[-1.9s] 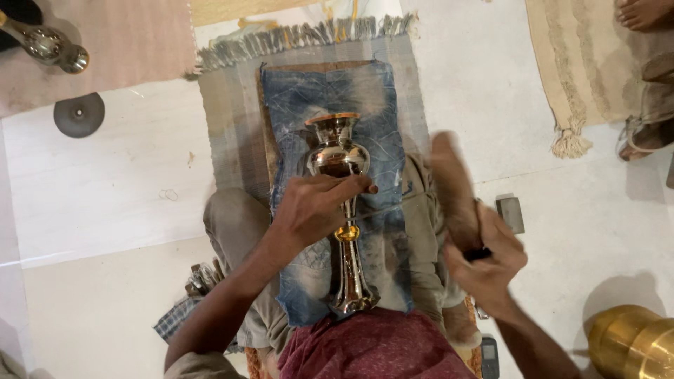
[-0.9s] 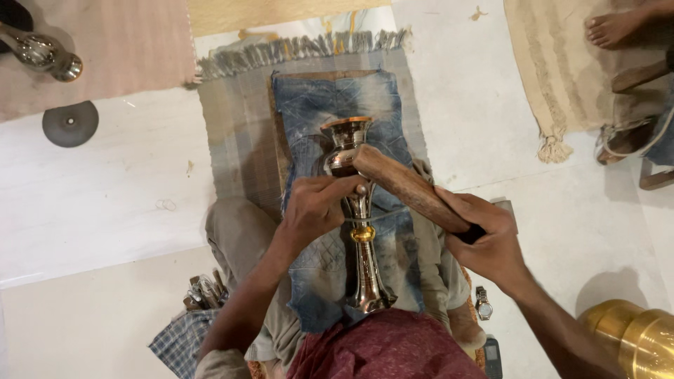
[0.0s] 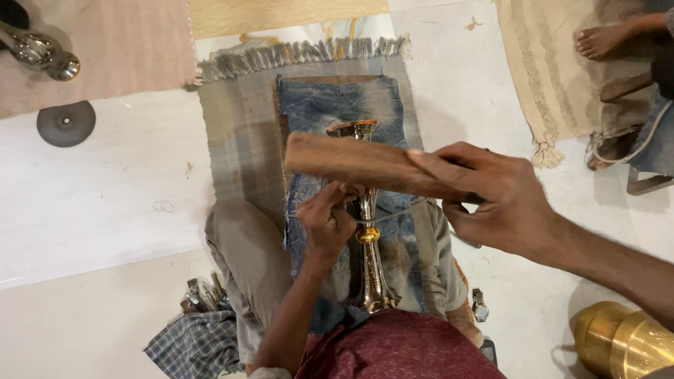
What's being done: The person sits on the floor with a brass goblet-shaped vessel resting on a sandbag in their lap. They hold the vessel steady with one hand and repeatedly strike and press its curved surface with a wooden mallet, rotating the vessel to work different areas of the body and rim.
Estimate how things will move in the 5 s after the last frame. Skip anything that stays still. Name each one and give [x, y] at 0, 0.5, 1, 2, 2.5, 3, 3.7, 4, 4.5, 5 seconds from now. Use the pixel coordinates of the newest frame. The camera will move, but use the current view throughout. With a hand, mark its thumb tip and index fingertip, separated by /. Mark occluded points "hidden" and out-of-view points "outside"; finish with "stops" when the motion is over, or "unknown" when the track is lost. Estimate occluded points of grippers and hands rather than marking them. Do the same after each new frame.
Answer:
wooden mallet stick: [405, 172] [417, 145] [375, 161] [411, 152] [405, 178] [386, 186] [413, 191] [404, 212] [450, 243] [439, 206]
small metal chisel: [347, 191] hidden hidden [339, 184] hidden hidden hidden [363, 185] [380, 194] hidden
shiny goblet-shaped brass vessel: [365, 216] [364, 214] [362, 214] [362, 215] [356, 219] [349, 220] [349, 217] [350, 218] [358, 216] [360, 216]
left hand: [336, 192]/[349, 179] [334, 193]/[329, 178] [326, 195]/[319, 179] [331, 190]/[337, 178] [324, 196]/[320, 183] [327, 198]/[328, 190] [336, 203]/[352, 181] [341, 191]/[364, 177] [360, 185]/[383, 187] [347, 197]/[363, 190]
right hand: [444, 197]/[407, 149] [427, 175]/[355, 155] [410, 182]/[325, 155] [438, 174]/[369, 135] [414, 186]/[351, 177] [419, 208]/[358, 174] [438, 211]/[417, 180] [407, 250]/[417, 210] [445, 254]/[471, 234] [462, 233]/[463, 201]

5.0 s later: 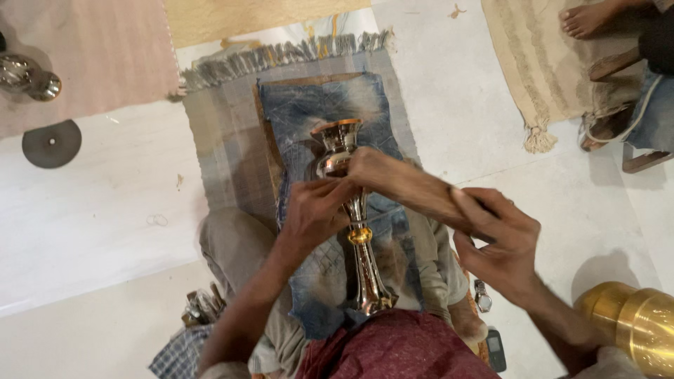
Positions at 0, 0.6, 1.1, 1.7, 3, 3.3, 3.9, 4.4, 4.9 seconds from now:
wooden mallet stick: [434, 200] [411, 169] [404, 180] [394, 124] [429, 117] [412, 98] [437, 114] [415, 131] [407, 128]
small metal chisel: hidden hidden [315, 149] [333, 146] [348, 134] [335, 146] [330, 170] [331, 156] [332, 156]
left hand: [341, 197]/[357, 189] [324, 190]/[326, 178] [324, 154]/[314, 132] [326, 151]/[332, 132] [340, 142]/[349, 122] [327, 152]/[336, 140] [331, 164]/[329, 147] [326, 161]/[320, 146] [324, 170]/[328, 142]
right hand: [459, 226]/[457, 194] [441, 182]/[383, 162] [405, 213]/[417, 176] [441, 148]/[398, 111] [468, 153]/[440, 93] [467, 118]/[402, 82] [460, 143]/[375, 116] [446, 155]/[390, 112] [440, 150]/[388, 113]

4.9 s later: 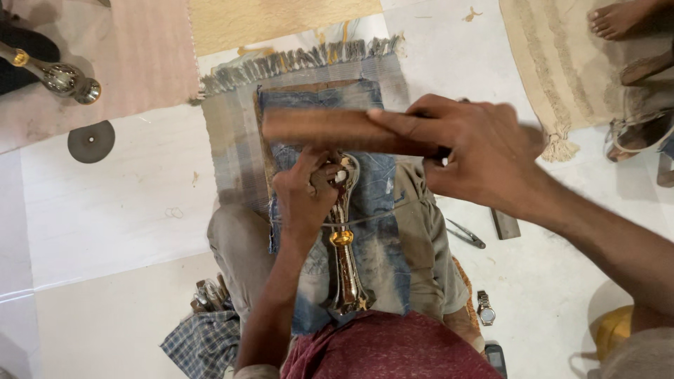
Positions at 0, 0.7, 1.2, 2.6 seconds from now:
wooden mallet stick: [400, 133] [420, 187] [421, 235] [412, 129]
small metal chisel: [331, 159] [355, 163] [330, 145] [328, 176]
left hand: [323, 172]/[327, 145] [351, 176]/[372, 156] [331, 140]/[342, 127] [323, 172]/[323, 158]
right hand: [435, 156]/[380, 118] [441, 227]/[441, 182] [409, 270]/[431, 232] [427, 154]/[344, 120]

